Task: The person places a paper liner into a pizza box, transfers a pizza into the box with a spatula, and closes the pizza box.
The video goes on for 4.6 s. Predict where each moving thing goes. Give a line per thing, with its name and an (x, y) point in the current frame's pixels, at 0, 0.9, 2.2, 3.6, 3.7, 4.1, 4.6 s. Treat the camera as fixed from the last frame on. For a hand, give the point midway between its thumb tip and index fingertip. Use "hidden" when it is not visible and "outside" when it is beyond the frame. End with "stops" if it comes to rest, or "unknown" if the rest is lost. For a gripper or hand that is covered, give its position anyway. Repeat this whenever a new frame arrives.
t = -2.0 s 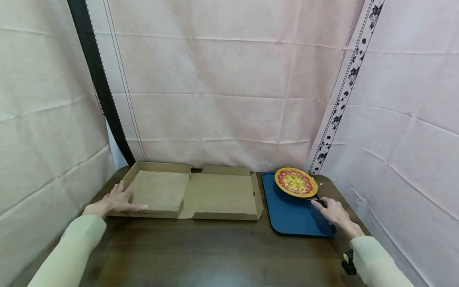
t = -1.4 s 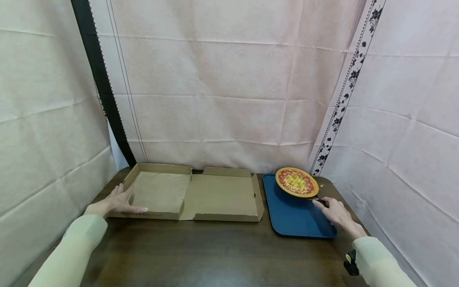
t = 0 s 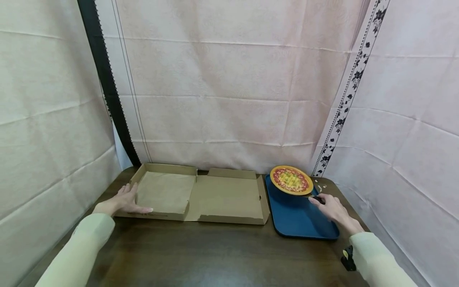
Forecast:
round pizza with red and yellow toppings: (291, 180) (279, 175) (266, 170) (247, 169) (246, 169) (242, 168) (236, 169)
metal spatula with black handle: (315, 197) (302, 191) (290, 184) (271, 180) (270, 180) (266, 179) (260, 180)
right hand: (312, 197) (299, 191) (287, 184) (268, 180) (267, 180) (263, 179) (258, 180)

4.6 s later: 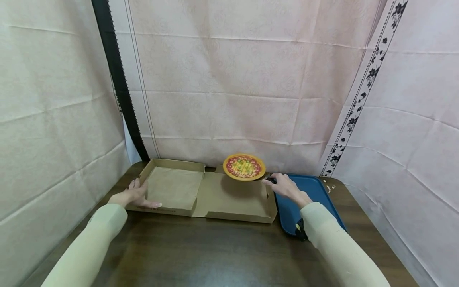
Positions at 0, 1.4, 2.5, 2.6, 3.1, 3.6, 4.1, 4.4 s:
round pizza with red and yellow toppings: (244, 167) (228, 167) (208, 167) (205, 167) (192, 171) (182, 174) (175, 178) (172, 181)
metal spatula with black handle: (268, 179) (252, 178) (231, 176) (228, 177) (216, 179) (206, 182) (199, 185) (196, 186)
right hand: (265, 179) (252, 184) (230, 183) (228, 183) (215, 186) (206, 188) (198, 191) (196, 192)

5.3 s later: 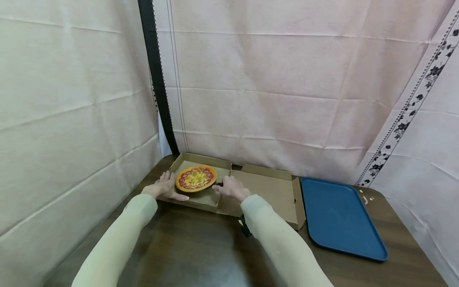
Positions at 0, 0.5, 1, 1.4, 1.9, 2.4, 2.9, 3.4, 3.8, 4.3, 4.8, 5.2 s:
metal spatula with black handle: (217, 183) (217, 183) (219, 180) (221, 180) (222, 180) (225, 182) (225, 183) (222, 183) (223, 183) (226, 183) (229, 183) (232, 184)
right hand: (217, 190) (216, 190) (221, 184) (222, 184) (225, 182) (228, 184) (227, 185) (225, 185) (227, 183) (229, 181) (234, 181) (236, 182)

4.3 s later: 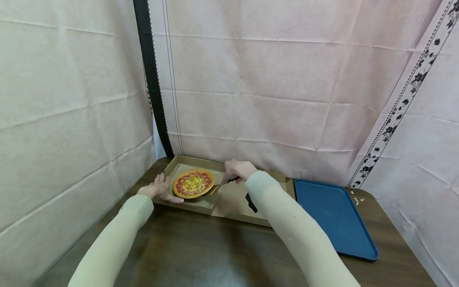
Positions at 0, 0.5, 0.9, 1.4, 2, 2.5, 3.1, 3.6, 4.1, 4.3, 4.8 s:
metal spatula with black handle: (222, 184) (225, 185) (227, 186) (224, 186) (222, 186) (224, 183) (232, 178) (244, 175) (257, 175) (262, 178) (275, 181)
right hand: (225, 182) (229, 182) (231, 184) (228, 184) (225, 185) (227, 181) (236, 180) (247, 179) (258, 181) (263, 182) (277, 187)

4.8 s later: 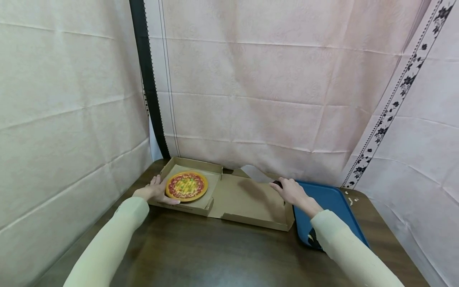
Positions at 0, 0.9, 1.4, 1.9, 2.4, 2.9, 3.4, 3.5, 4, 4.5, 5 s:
metal spatula with black handle: (271, 181) (301, 189) (318, 197) (333, 206) (340, 212) (343, 216) (344, 217) (344, 218) (345, 219) stops
right hand: (273, 188) (301, 194) (318, 204) (335, 213) (343, 219) (346, 221) (347, 221) (347, 221) (348, 227) (349, 230) (348, 227)

